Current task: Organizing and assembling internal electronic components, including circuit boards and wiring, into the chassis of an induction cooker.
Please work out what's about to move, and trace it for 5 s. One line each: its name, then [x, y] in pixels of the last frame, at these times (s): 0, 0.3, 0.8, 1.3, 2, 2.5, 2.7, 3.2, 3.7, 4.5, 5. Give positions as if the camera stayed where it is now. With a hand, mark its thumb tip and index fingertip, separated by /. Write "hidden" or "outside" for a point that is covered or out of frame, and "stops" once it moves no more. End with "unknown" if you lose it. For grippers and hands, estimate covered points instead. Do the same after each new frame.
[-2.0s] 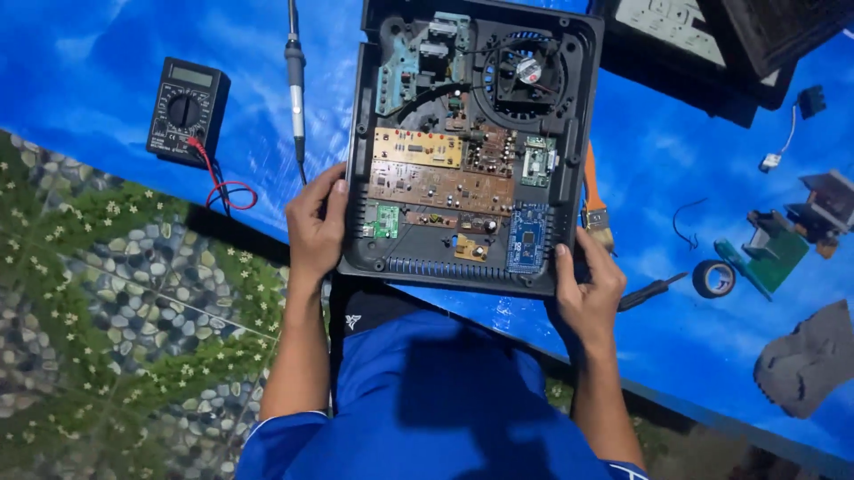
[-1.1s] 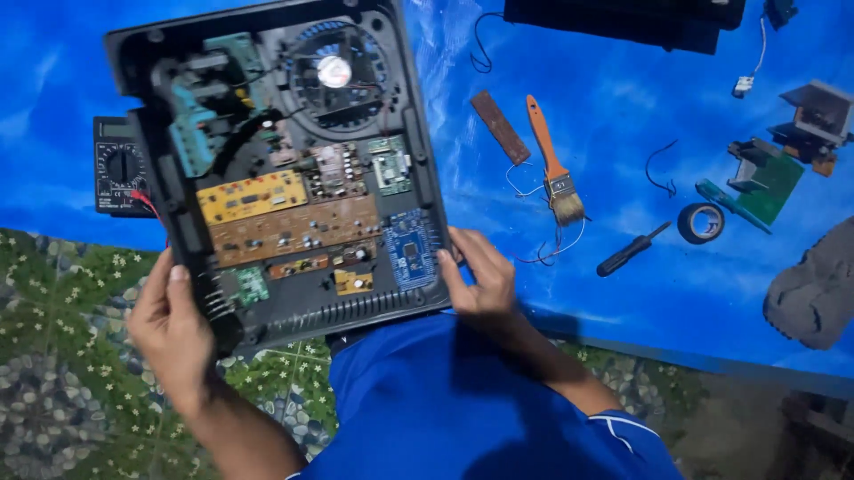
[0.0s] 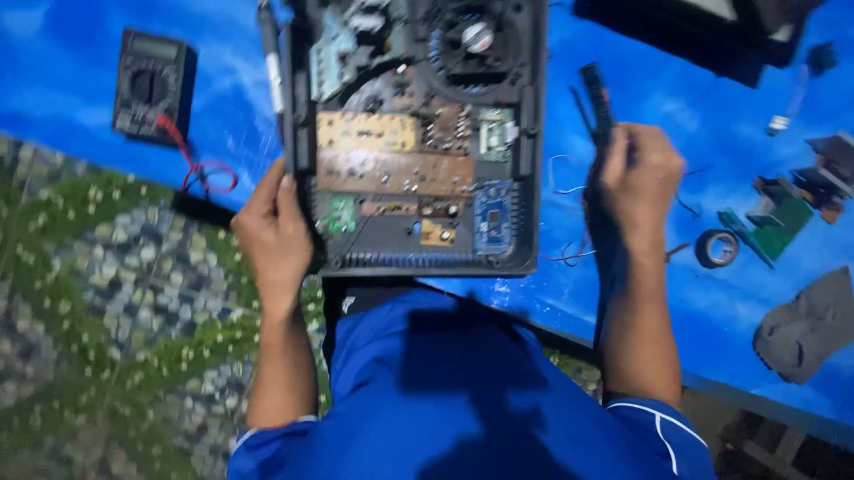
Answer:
narrow green and brown circuit board: [598, 107] [482, 165] [382, 252] [379, 249] [384, 249] [387, 249] [382, 249] [378, 250] [378, 250] [361, 254] [342, 253]
right hand: [620, 132]/[616, 134] [521, 185]/[508, 166] [417, 247]/[408, 237] [402, 257]/[399, 243] [420, 246]/[409, 235] [428, 259]/[424, 233] [421, 259]/[420, 238] [441, 251]/[431, 224] [442, 249]/[435, 234] [414, 255]/[411, 243] [377, 235]/[371, 218]

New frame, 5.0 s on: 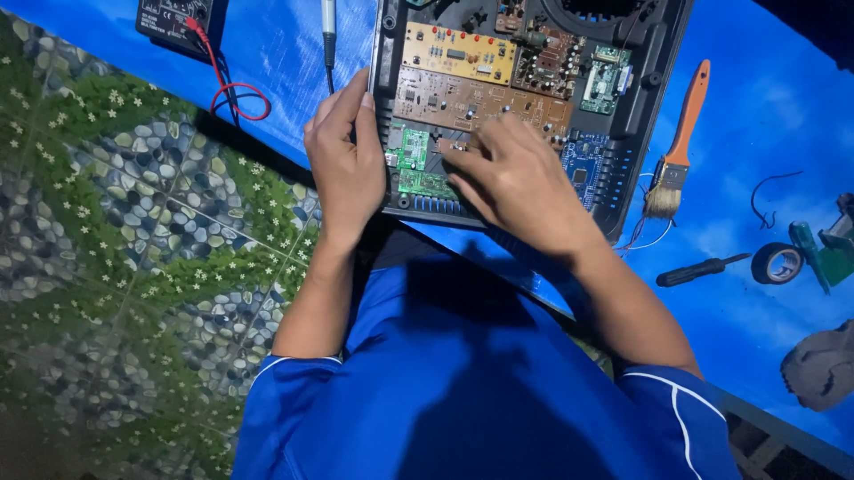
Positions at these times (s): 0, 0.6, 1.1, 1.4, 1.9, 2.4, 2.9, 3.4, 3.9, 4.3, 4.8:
black induction cooker chassis: [522, 63] [521, 61] [520, 59] [520, 59] [528, 21] [525, 41] [531, 9] [534, 6] outside stops
left hand: [366, 103]/[366, 71] [365, 105]/[365, 72] [366, 103]/[363, 70] [364, 102]/[362, 69] [364, 86]/[367, 56] [355, 80]/[348, 38] [342, 42]/[325, 12] [296, 8]/outside [223, 67]/[260, 0] [233, 92]/[249, 5] [257, 121]/[256, 15]
right hand: [452, 170]/[449, 149] [429, 154]/[431, 129] [467, 149]/[470, 136] [465, 150]/[470, 138] [467, 142]/[474, 123] [599, 68]/[613, 27] [793, 34]/outside [837, 52]/outside outside outside [837, 36]/outside

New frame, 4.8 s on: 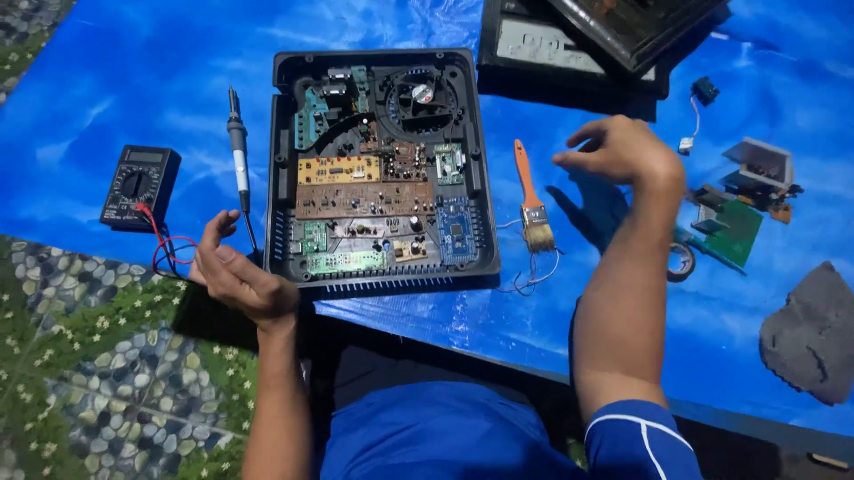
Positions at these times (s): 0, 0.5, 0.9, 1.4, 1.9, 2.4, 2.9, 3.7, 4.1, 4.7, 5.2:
orange-handled paintbrush: [530, 196] [539, 170] [543, 172] [505, 145] stops
short white wire: [508, 223] [508, 223] [506, 195] [522, 144] [485, 161] [478, 163] [438, 168] [422, 215] [480, 159] [393, 232] [457, 186]
left hand: [216, 249]/[223, 209] [265, 286]/[281, 254] [377, 285]/[392, 271] [403, 235]/[403, 210] [457, 202]/[462, 189] [468, 216]/[457, 184] [416, 208]/[416, 192] [407, 225]/[411, 206] [343, 214]/[339, 193] [429, 261]/[440, 257] [423, 252]/[427, 232]
right hand: [565, 163]/[577, 150] [529, 181]/[544, 159] [508, 195]/[514, 185] [548, 160]/[550, 152] [513, 173]/[518, 157] [512, 172]/[511, 153] [512, 175]/[500, 153] [452, 218]/[449, 205] [512, 163]/[513, 149] [418, 232]/[410, 223] [476, 162]/[480, 144]

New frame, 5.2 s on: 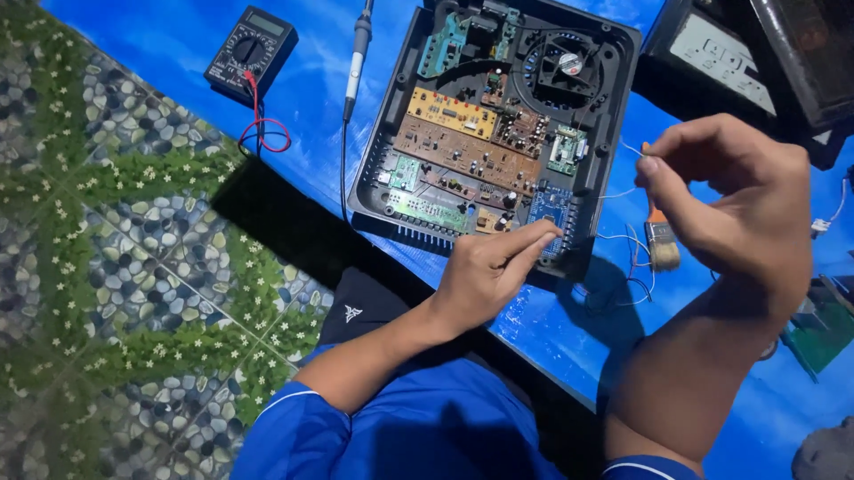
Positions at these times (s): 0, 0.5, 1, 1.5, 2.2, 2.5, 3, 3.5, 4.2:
short white wire: [624, 189] [531, 219] [518, 208] [525, 193] [528, 154] [518, 144] [504, 155] [506, 162] [629, 122]
left hand: [542, 243]/[556, 225] [522, 228]/[529, 221] [480, 209]/[491, 186] [510, 193]/[528, 181] [517, 154]/[527, 164] [501, 150]/[517, 168] [488, 147]/[501, 157] [469, 160]/[483, 161] [365, 117]/[357, 112]
right hand: [642, 171]/[657, 154] [546, 235]/[547, 227] [565, 232]/[563, 223] [539, 211]/[533, 182] [538, 154]/[534, 153] [521, 134]/[517, 107] [521, 145]/[515, 139] [532, 149]/[528, 145] [636, 118]/[638, 100]

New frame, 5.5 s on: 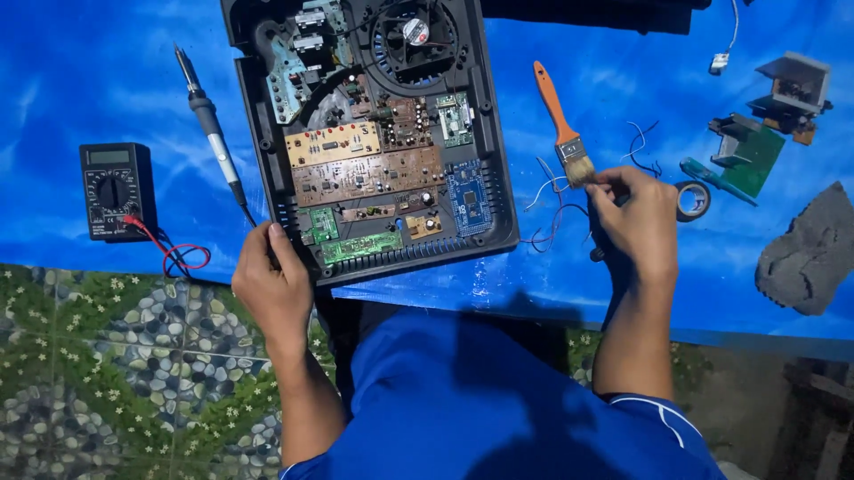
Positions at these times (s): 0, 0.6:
short white wire: [546, 187] [576, 174]
left hand: [264, 227]/[274, 223] [257, 238]/[246, 222]
right hand: [591, 188]/[597, 181] [611, 203]/[617, 194]

